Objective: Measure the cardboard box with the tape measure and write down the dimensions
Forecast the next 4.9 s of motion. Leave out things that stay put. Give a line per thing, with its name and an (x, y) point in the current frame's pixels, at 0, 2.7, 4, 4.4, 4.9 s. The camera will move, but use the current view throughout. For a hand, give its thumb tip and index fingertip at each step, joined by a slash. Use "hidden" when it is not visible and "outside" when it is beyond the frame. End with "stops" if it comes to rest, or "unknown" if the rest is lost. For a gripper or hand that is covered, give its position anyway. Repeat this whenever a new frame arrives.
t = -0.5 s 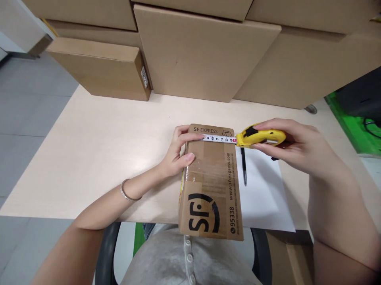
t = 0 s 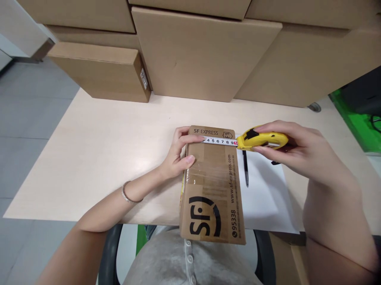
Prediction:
SF Express cardboard box: (211, 184) (189, 195) hidden (190, 195) (191, 195)
yellow tape measure: (263, 140) (191, 187) stops
black pen: (246, 168) (243, 164) (273, 195) (271, 197) (272, 200)
left hand: (192, 162)/(202, 140) (199, 151)/(210, 158) unknown
right hand: (253, 150)/(249, 131) (244, 171)/(254, 184) (230, 191)/(243, 193) stops

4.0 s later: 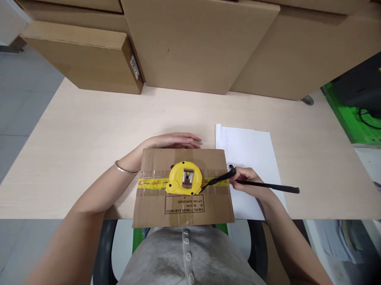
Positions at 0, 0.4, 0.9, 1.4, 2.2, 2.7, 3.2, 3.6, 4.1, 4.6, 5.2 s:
yellow tape measure: (185, 178) (185, 178) (185, 178) (185, 178) (185, 178) (185, 178) (185, 178) (185, 178) (185, 180) (165, 160) (220, 160)
black pen: (267, 186) (264, 188) (265, 191) (265, 192) (269, 187) (267, 190) (264, 190) (239, 155) (229, 150) stops
right hand: (225, 183)/(237, 185) (224, 183)/(236, 186) (225, 185)/(236, 186) (225, 184)/(236, 186) (225, 184)/(238, 186) (225, 184)/(237, 186) (224, 184)/(236, 186) (231, 160)/(245, 175) (183, 196)/(187, 158) (155, 178)/(161, 149) (218, 170)/(206, 158)

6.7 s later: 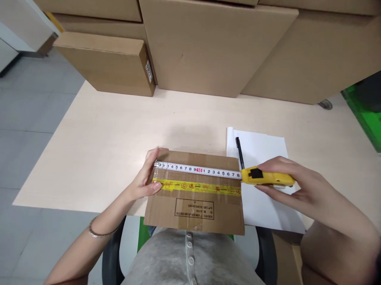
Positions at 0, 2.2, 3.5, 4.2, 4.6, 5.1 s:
SF Express cardboard box: (195, 192) (210, 168) (208, 167) (200, 176) (199, 183) (204, 192)
yellow tape measure: (267, 177) (300, 167) (297, 168) (212, 161) (229, 131) (198, 131)
left hand: (160, 189)/(159, 150) (170, 203)/(171, 150) (168, 198)/(168, 159) (168, 215)/(158, 155) (176, 240)/(182, 215) (185, 172)/(181, 125)
right hand: (258, 189)/(247, 172) (274, 185)/(280, 162) (287, 177)/(290, 155) (210, 178)/(192, 154) (221, 144)/(230, 111) (189, 149)/(184, 118)

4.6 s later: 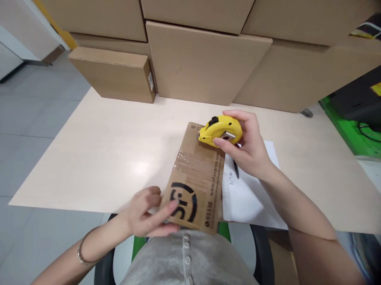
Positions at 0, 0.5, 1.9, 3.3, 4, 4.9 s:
SF Express cardboard box: (195, 178) (200, 185) (173, 179) (191, 181) stops
yellow tape measure: (221, 131) (194, 132) (225, 142) (198, 163) stops
black pen: (236, 169) (236, 169) (236, 169) (272, 141) (268, 194) (272, 196)
left hand: (174, 231)/(180, 206) (183, 167)/(180, 126) (151, 152)/(140, 130) (168, 166)/(164, 139) (168, 165)/(170, 137) (169, 164)/(170, 139)
right hand: (214, 141)/(220, 113) (187, 145)/(182, 119) (217, 149)/(219, 124) (240, 148)/(249, 150) (231, 185)/(241, 190) (231, 185)/(244, 191)

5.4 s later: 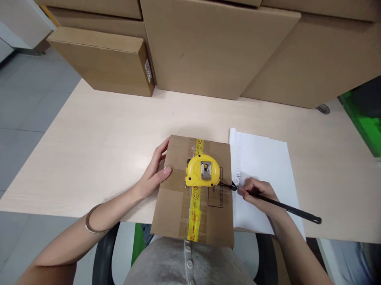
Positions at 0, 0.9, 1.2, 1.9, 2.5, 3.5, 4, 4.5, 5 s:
SF Express cardboard box: (195, 191) (196, 191) (195, 191) (196, 192) (195, 190) (195, 193) (187, 182) (202, 176) (199, 181)
yellow tape measure: (203, 171) (203, 171) (203, 171) (203, 171) (203, 171) (203, 175) (228, 133) (290, 205) (219, 170)
black pen: (281, 206) (280, 204) (281, 206) (282, 205) (243, 174) (243, 164) stops
left hand: (169, 170)/(170, 139) (169, 170)/(170, 140) (169, 170)/(170, 140) (169, 170)/(170, 140) (169, 169)/(170, 139) (150, 204)/(159, 161) (162, 212)/(158, 207) (156, 172)/(166, 152) (165, 177)/(169, 146)
right hand: (237, 189)/(248, 196) (235, 189)/(248, 196) (236, 190)/(249, 197) (236, 190)/(248, 196) (244, 178)/(252, 192) (197, 190)/(199, 159) (224, 129)/(222, 128) (281, 209)/(267, 191) (211, 180)/(203, 152)

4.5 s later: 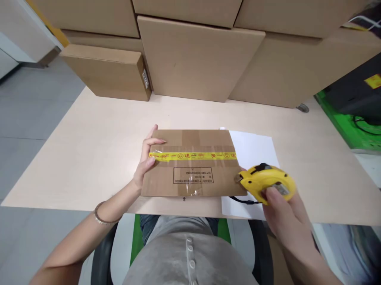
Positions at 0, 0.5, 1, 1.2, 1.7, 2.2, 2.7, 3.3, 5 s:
SF Express cardboard box: (192, 163) (191, 169) (193, 173) (193, 172) (191, 171) (191, 169) (191, 168) (191, 168) (189, 152)
yellow tape measure: (267, 184) (203, 153) (151, 155) (160, 152) (170, 151) (207, 153) (249, 150) (249, 152) (267, 166)
left hand: (152, 160)/(162, 145) (160, 167)/(164, 141) (162, 168)/(161, 144) (160, 168)/(157, 139) (160, 169)/(156, 137) (158, 167)/(162, 145) (158, 166)/(169, 156) (158, 167)/(169, 156) (152, 169)/(147, 136)
right hand: (260, 188)/(249, 175) (198, 163)/(190, 139) (145, 163)/(135, 153) (154, 161)/(144, 150) (165, 160)/(161, 145) (199, 164)/(198, 150) (242, 160)/(249, 144) (241, 163)/(249, 146) (257, 165)/(258, 166)

